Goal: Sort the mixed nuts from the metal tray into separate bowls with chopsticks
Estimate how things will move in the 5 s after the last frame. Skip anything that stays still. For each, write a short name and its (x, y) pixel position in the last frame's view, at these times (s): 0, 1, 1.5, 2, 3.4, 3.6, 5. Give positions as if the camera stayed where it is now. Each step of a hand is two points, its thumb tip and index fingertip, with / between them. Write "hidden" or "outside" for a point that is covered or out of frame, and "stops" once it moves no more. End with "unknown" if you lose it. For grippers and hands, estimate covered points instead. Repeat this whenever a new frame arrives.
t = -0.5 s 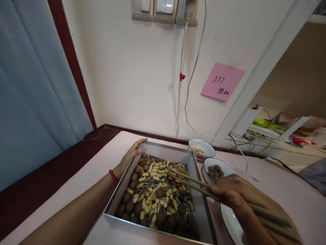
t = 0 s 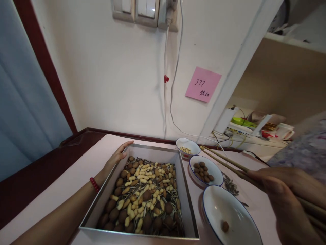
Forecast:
pair of wooden chopsticks: (250, 177) hidden hidden (247, 174) (189, 199) (185, 198) (223, 190)

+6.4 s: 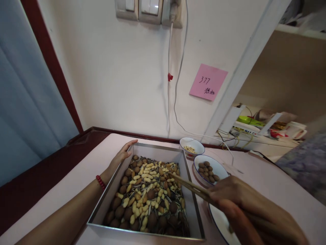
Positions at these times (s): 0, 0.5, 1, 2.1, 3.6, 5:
pair of wooden chopsticks: hidden (287, 181) hidden (286, 183) (183, 197) (237, 185)

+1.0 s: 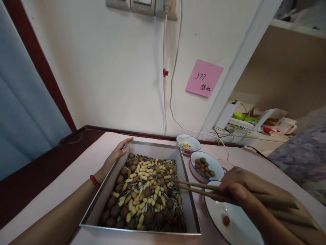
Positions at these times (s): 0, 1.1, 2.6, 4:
pair of wooden chopsticks: hidden (279, 176) (179, 194) (232, 180)

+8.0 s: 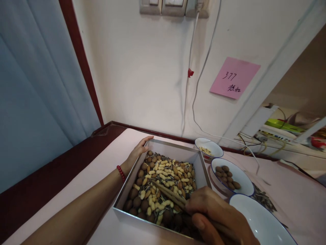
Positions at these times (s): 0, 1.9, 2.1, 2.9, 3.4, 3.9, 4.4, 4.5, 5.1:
pair of wooden chopsticks: (187, 206) hidden (235, 201) (181, 227) (206, 186) (182, 169) (174, 152) (178, 159) (169, 159)

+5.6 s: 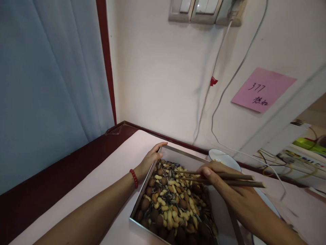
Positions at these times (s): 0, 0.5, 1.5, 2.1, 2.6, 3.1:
pair of wooden chopsticks: (213, 178) (201, 167) (202, 169) (281, 200) outside outside
left hand: (163, 155)/(168, 144) (163, 154)/(167, 144) (165, 153)/(168, 144) (165, 151)/(167, 142) stops
right hand: (205, 168)/(202, 179) (195, 158)/(197, 170) (195, 160)/(200, 175) (297, 195)/(272, 194) outside outside

